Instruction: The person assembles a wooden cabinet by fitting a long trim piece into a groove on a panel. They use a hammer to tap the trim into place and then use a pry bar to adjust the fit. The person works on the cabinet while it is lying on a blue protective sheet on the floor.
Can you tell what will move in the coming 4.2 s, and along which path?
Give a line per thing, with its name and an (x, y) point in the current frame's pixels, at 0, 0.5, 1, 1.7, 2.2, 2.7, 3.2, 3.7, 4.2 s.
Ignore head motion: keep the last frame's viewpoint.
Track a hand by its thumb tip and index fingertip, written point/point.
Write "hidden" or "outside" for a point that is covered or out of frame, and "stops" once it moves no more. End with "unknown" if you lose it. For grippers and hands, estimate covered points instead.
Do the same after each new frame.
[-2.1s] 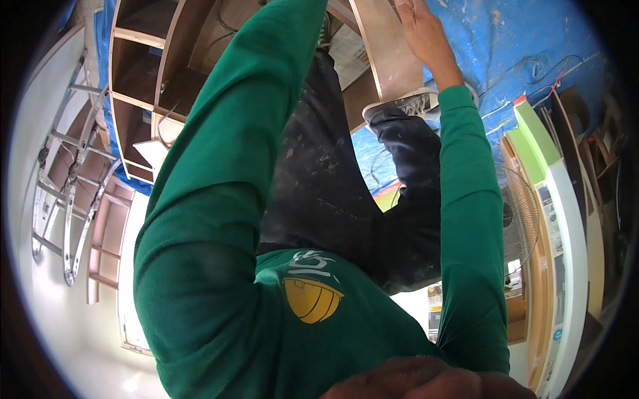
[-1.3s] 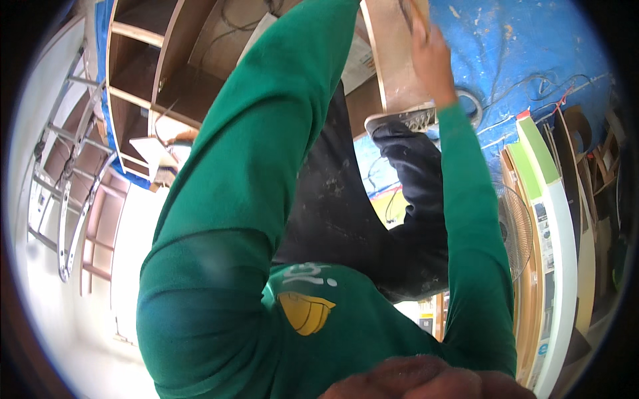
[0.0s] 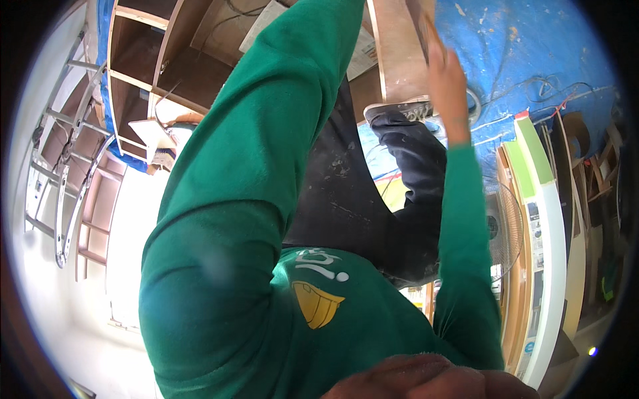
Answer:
hand saw with wooden handle: (423, 22) (421, 9) (422, 7) (419, 7) (420, 11) (419, 22) (435, 73) (446, 116) (447, 124)
right hand: (434, 56)/(439, 53) (427, 26)/(435, 31) (427, 38)/(434, 41) (428, 38)/(432, 33) (428, 38)/(435, 41) (434, 63)/(441, 63) (449, 125)/(454, 113) (454, 176)/(461, 163) (456, 185)/(458, 171)

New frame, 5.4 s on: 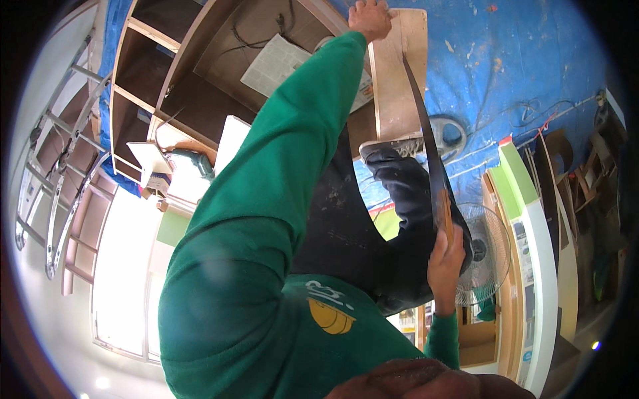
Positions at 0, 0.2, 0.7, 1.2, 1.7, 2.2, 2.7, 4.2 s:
hand saw with wooden handle: (435, 166) (416, 88) (422, 106) (430, 145) (431, 163) (431, 160) (420, 122) (408, 46)
left hand: (388, 14)/(381, 8) (393, 14)/(383, 2) (392, 12)/(385, 5) (388, 10)/(380, 4) (384, 11)/(378, 5) (387, 9)/(379, 3) (390, 12)/(382, 5) outside
right hand: (441, 221)/(444, 211) (423, 132)/(429, 128) (428, 150)/(433, 145) (435, 192)/(439, 186) (436, 218)/(443, 206) (437, 208)/(443, 199) (429, 164)/(434, 161) (422, 68)/(431, 69)

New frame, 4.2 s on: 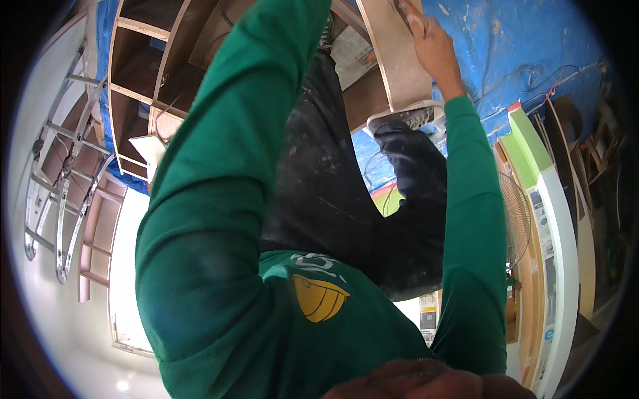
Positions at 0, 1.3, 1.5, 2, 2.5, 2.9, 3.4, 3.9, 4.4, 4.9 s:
hand saw with wooden handle: (402, 8) (437, 102) (422, 64) (434, 97) (443, 120) (413, 49) (407, 22) (408, 16) (407, 30) (432, 88)
right hand: (418, 26)/(429, 31) (449, 152)/(456, 139) (436, 103)/(443, 96) (448, 144)/(454, 135) (456, 172)/(462, 161) (433, 90)/(443, 89) (418, 50)/(429, 53) (414, 40)/(424, 44) (423, 71)/(430, 70) (448, 138)/(454, 130)

